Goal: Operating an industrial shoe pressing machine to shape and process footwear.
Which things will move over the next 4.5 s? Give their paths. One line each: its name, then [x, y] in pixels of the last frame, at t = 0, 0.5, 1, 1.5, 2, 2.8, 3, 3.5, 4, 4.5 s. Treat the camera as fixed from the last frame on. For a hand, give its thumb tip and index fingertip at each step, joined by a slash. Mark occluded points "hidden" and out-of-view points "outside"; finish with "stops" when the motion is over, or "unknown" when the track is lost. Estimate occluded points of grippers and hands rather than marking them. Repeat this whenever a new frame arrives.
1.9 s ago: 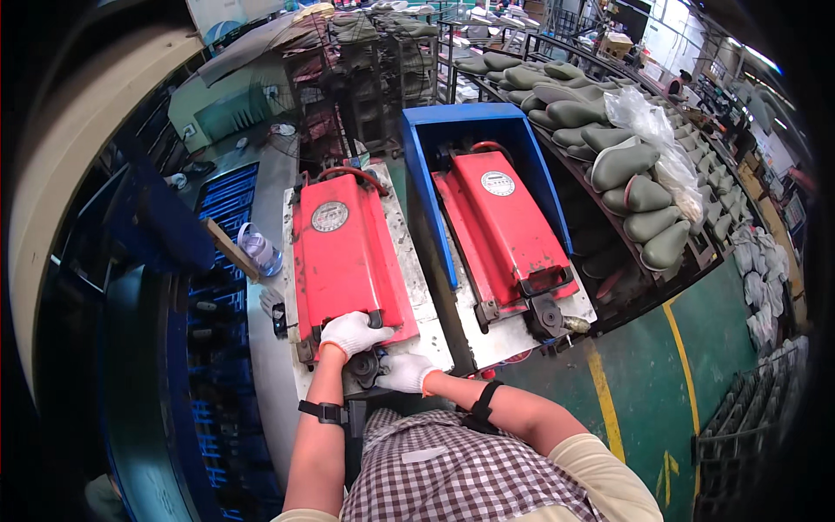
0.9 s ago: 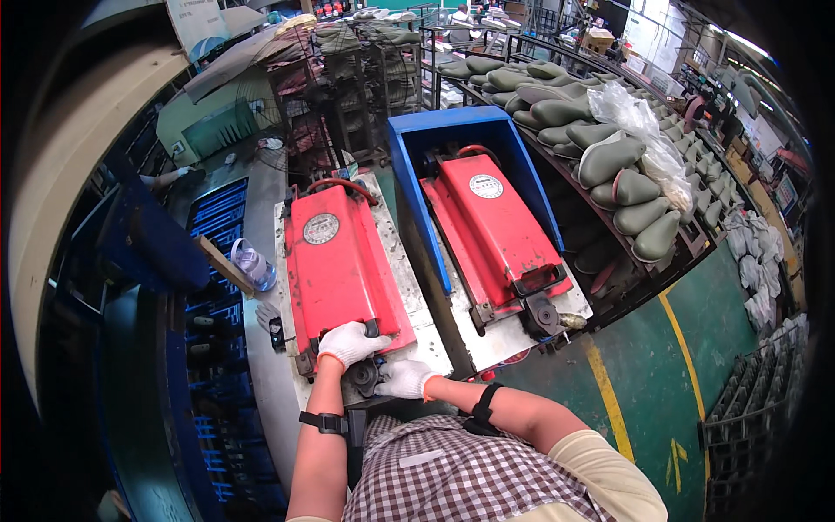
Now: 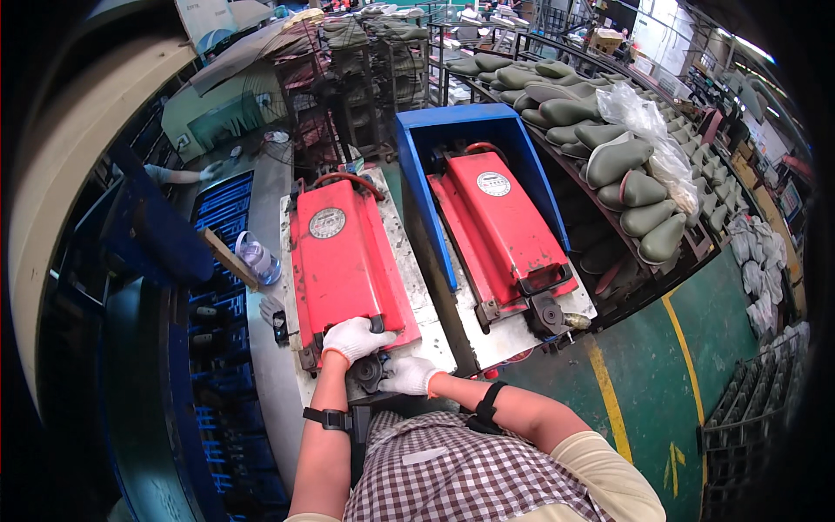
right hand: [379, 386]/[386, 377] [381, 387]/[388, 376] [379, 387]/[386, 377] [378, 388]/[388, 379] [380, 388]/[390, 379] [384, 389]/[392, 380] [383, 388]/[393, 380] [384, 389]/[392, 380] [385, 389]/[394, 384] [367, 405]/[392, 419]

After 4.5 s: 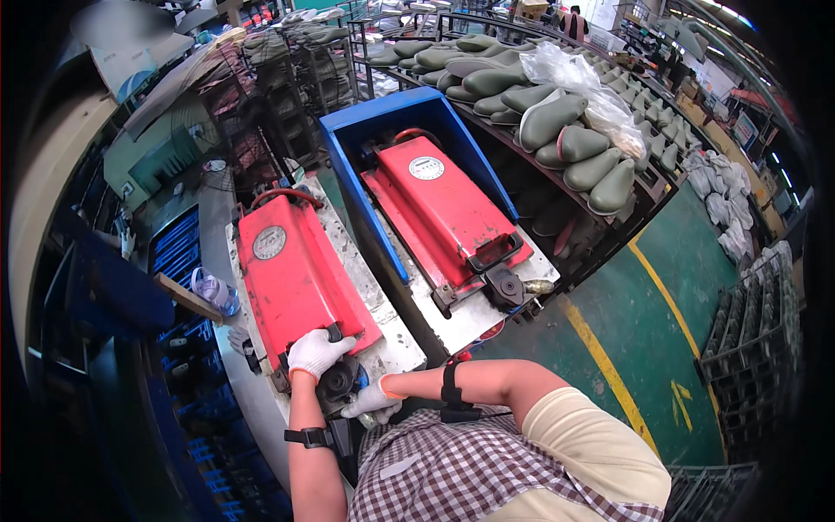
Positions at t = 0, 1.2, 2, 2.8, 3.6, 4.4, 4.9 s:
red press lid: [296, 281] [238, 230] [238, 230] [238, 230] [238, 230] [238, 230] [248, 267]
black leather shoe: hidden hidden hidden [257, 513] [269, 459] [270, 309] [266, 324]
left hand: [352, 343]/[335, 353] [282, 298]/[253, 264] [251, 453]/[251, 453] [258, 505]/outside [286, 491]/[293, 461] [175, 316]/[135, 282] [234, 204]/[223, 195]
right hand: [340, 414]/[369, 423] [305, 310]/[308, 274] [351, 366]/[338, 350] [384, 349]/[377, 339] [333, 415]/[317, 399] [297, 322]/[294, 288] [385, 341]/[384, 335]

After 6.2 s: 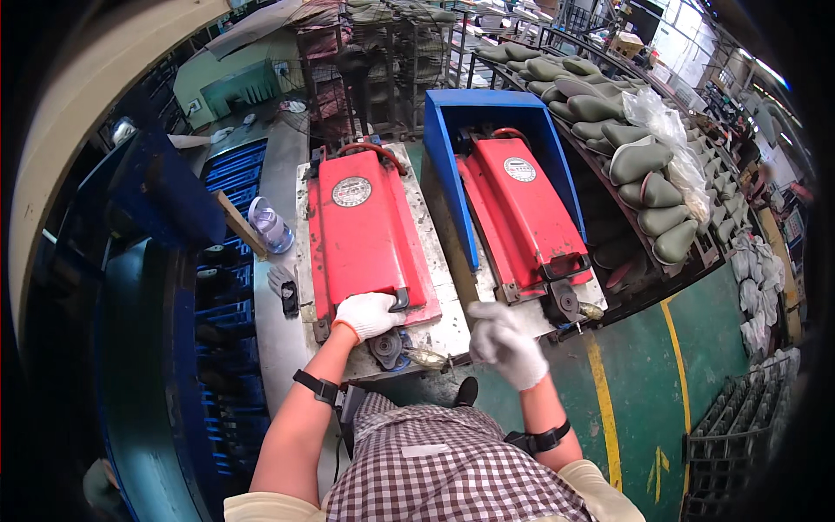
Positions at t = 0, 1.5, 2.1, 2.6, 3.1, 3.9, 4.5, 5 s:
red press lid: [365, 238] [374, 236] [377, 234] [378, 234] [379, 234] [383, 233] [392, 233] [396, 233]
right hand: [494, 322]/[472, 307] [578, 297]/[583, 300] stops

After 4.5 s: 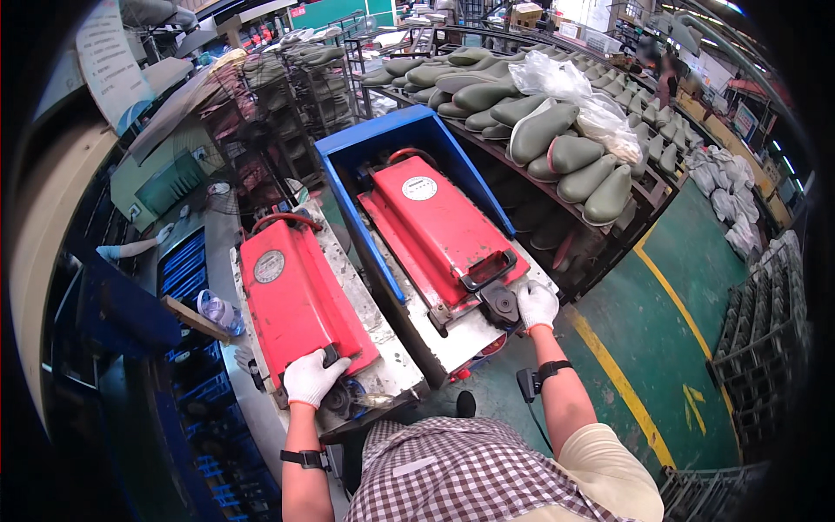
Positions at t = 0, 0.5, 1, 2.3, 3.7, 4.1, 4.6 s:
red press lid: [441, 228] [441, 228] [441, 228] [441, 228] [463, 182] [437, 173] [416, 179]
black leather shoe: hidden hidden hidden hidden hidden [450, 271] [293, 400]
left hand: [349, 363]/[326, 366] [346, 360]/[325, 367] [347, 360]/[325, 367] [347, 359]/[325, 367] [489, 205]/[489, 178] [424, 258]/[391, 210] [317, 434]/[311, 401]
right hand: [525, 285]/[527, 290] [523, 286]/[525, 289] [524, 285]/[526, 290] [524, 285]/[528, 291] [450, 271]/[459, 240] [458, 254]/[462, 247] [345, 421]/[323, 383]

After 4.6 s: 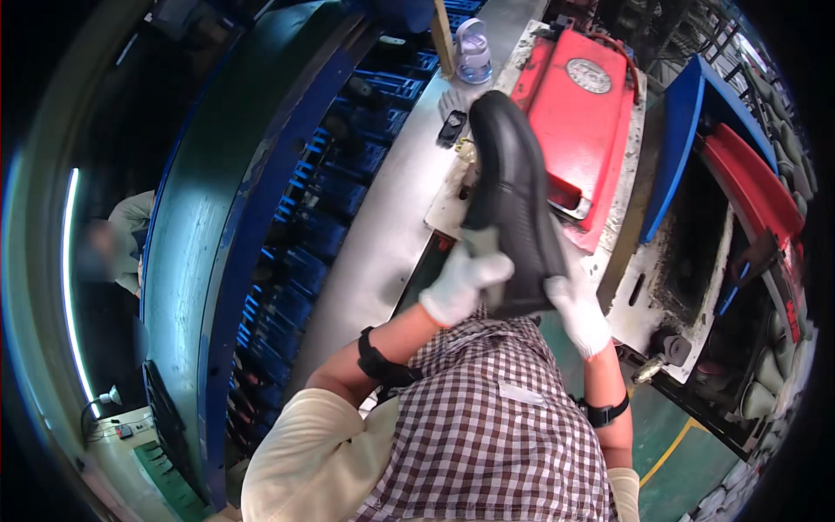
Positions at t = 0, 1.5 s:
black leather shoe: [513, 202] [284, 232]
left hand: [506, 264]/[521, 221] [285, 229]/[294, 229]
right hand: [537, 281]/[549, 221] [542, 276]/[543, 252]

